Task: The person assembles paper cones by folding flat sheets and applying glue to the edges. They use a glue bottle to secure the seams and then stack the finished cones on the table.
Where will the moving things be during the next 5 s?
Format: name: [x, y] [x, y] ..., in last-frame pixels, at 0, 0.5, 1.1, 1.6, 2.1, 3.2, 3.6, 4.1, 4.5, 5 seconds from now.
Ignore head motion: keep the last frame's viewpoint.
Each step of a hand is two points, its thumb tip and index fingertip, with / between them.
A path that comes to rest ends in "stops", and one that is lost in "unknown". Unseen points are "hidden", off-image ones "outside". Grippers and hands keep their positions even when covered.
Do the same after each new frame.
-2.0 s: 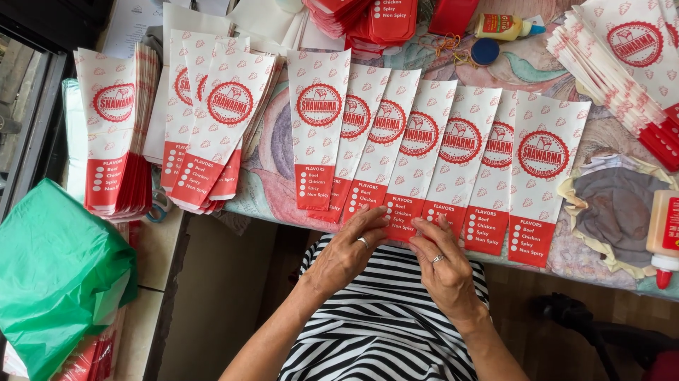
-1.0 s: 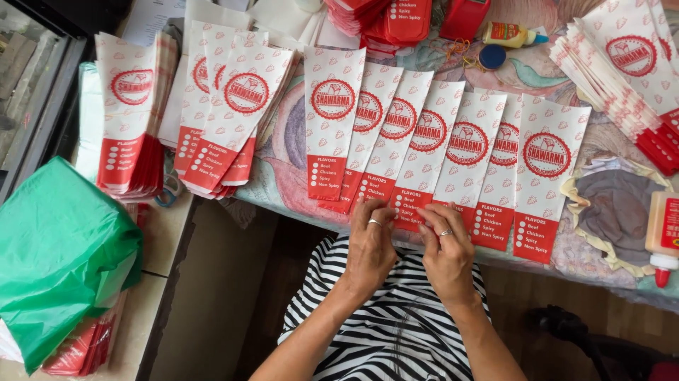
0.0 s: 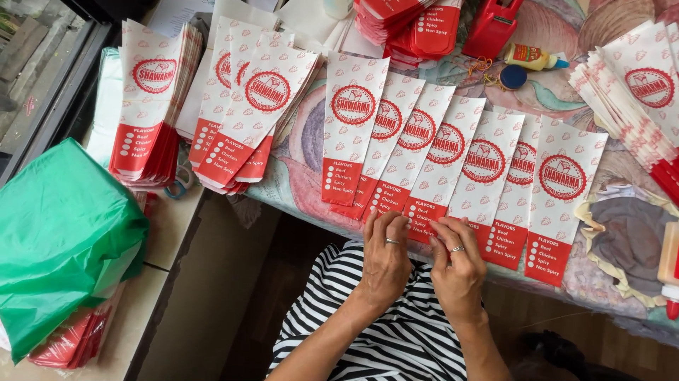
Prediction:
left hand: [398, 230]/[406, 221] [405, 231]/[404, 220] [380, 252]/[398, 244] [336, 218]/[323, 174] [361, 226]/[372, 214] [383, 218]/[368, 205] [365, 212]/[364, 204] [367, 213]/[361, 196] [368, 212]/[366, 203] [337, 221]/[337, 202]
right hand: [435, 236]/[434, 222] [433, 231]/[435, 219] [443, 236]/[445, 221] [379, 236]/[388, 215] [387, 233]/[390, 217] [389, 222]/[395, 220] [378, 216]/[394, 211] [398, 221]/[399, 216] [389, 220]/[395, 209] [407, 223]/[384, 211]

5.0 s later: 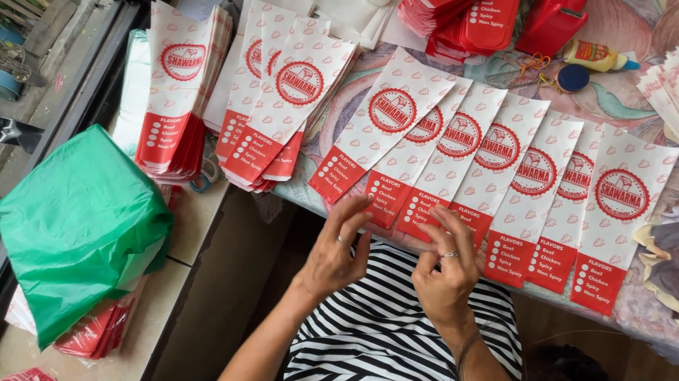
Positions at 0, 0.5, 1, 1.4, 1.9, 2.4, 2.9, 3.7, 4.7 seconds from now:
left hand: [369, 232]/[371, 213] [358, 223]/[362, 205] [359, 222]/[359, 215] [365, 215]/[362, 209] [363, 208]/[358, 198] [365, 208]/[359, 200] [361, 209]/[358, 198] [312, 211]/[317, 174] [313, 197]/[317, 196]
right hand: [446, 240]/[423, 226] [379, 230]/[382, 221] [385, 228]/[383, 226] [379, 221]/[388, 229] [383, 220]/[388, 220] [384, 219]/[388, 217] [373, 216]/[388, 217] [362, 217]/[357, 204] [337, 208]/[340, 204]

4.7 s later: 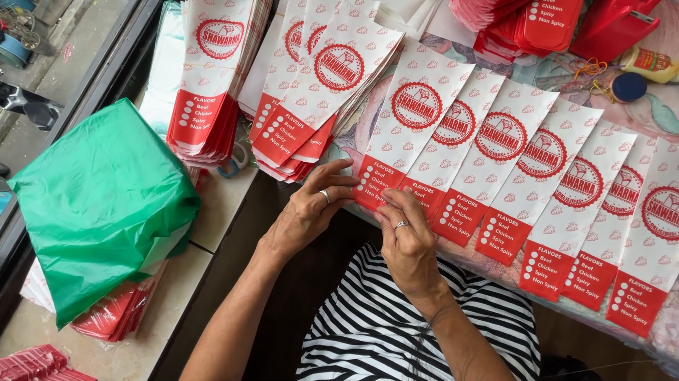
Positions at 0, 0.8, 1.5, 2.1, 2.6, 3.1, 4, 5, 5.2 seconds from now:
left hand: [351, 198]/[355, 197] [373, 199]/[353, 184] [358, 190]/[354, 185] [365, 193]/[346, 178] [354, 195]/[362, 190] [497, 225]/[501, 212] outside outside outside
right hand: [374, 211]/[377, 207] [379, 206]/[387, 208] [383, 206]/[385, 205] [377, 202]/[393, 200] [407, 215]/[398, 207] outside outside outside outside

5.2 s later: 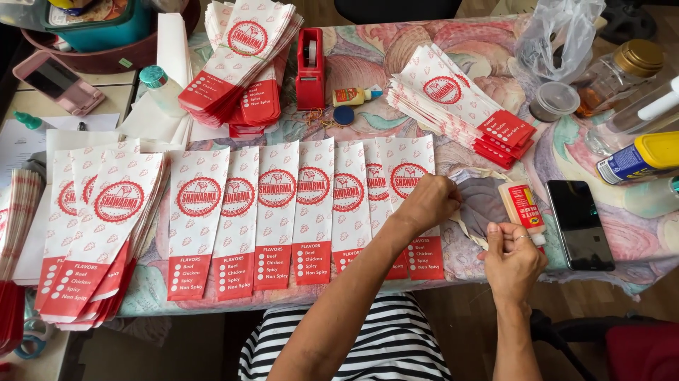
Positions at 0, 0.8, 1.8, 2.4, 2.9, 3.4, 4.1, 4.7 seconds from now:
left hand: [458, 205]/[461, 204] [456, 213]/[456, 209] [454, 206]/[454, 208] [457, 207]/[454, 207] [431, 154]/[422, 117] [325, 24]/outside [350, 77]/outside [229, 187]/[203, 154]
right hand: [491, 226]/[491, 231] [477, 228]/[486, 222] [493, 227]/[493, 228] [488, 225]/[492, 231] [491, 218]/[495, 229] [489, 224]/[493, 240] [495, 232]/[504, 235] [494, 230]/[488, 242]

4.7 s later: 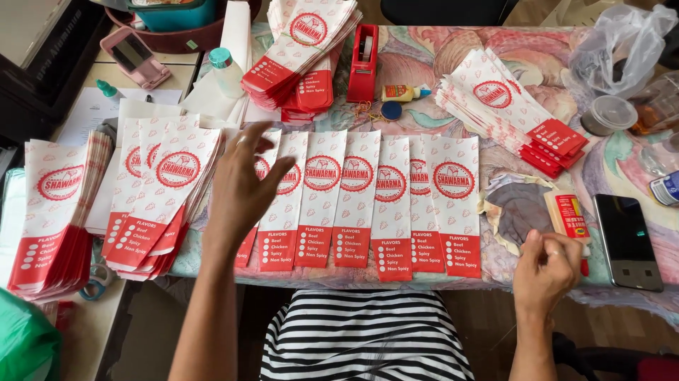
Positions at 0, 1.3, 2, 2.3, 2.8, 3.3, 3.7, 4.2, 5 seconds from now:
bunch of red and white shawarma paper wrappers: [355, 201] [355, 201] [341, 203] [340, 199] [342, 198] [346, 197] [342, 204] [331, 201] [319, 179]
red and white shawarma paper wrapper: [258, 180] hidden [260, 195] [283, 189] [314, 190] [346, 192] [341, 199] [329, 198] hidden
left hand: [294, 159]/[274, 126] [301, 81]/outside [293, 203]/[253, 179] [321, 207]/[282, 186] [325, 193]/[285, 171] [330, 193]/[300, 175] [331, 194]/[309, 179] [325, 195]/[308, 186] [319, 182]/[320, 182]
right hand: [537, 233]/[529, 244] [421, 257]/[432, 217] [392, 235]/[415, 204] [387, 235]/[410, 191] [381, 222]/[409, 185] [378, 208]/[401, 181] [365, 206]/[374, 180] [332, 221]/[341, 202] [376, 195]/[368, 187]

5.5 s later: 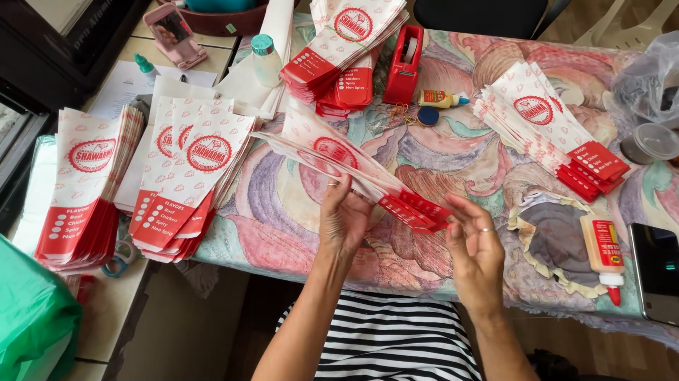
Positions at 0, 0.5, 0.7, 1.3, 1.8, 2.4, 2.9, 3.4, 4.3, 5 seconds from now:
bunch of red and white shawarma paper wrappers: [352, 173] [361, 179] [365, 179] [374, 178] [387, 215] [395, 216] [394, 218] [393, 220] [392, 220] [393, 227]
left hand: [349, 177]/[346, 167] [361, 187]/[352, 165] [361, 189]/[352, 168] [387, 203]/[373, 181] [337, 213]/[324, 183] [343, 216]/[331, 187] [336, 218]/[336, 185] [338, 216]/[337, 187] [348, 219]/[338, 187] [347, 220]/[339, 199]
right hand: [450, 226]/[453, 200] [436, 236]/[439, 221] [443, 232]/[453, 221] [419, 229]/[440, 209] [468, 233]/[472, 221] [512, 247]/[512, 212] [489, 250]/[492, 240] [490, 243]/[490, 234] [486, 233]/[487, 222] [464, 251]/[469, 240]

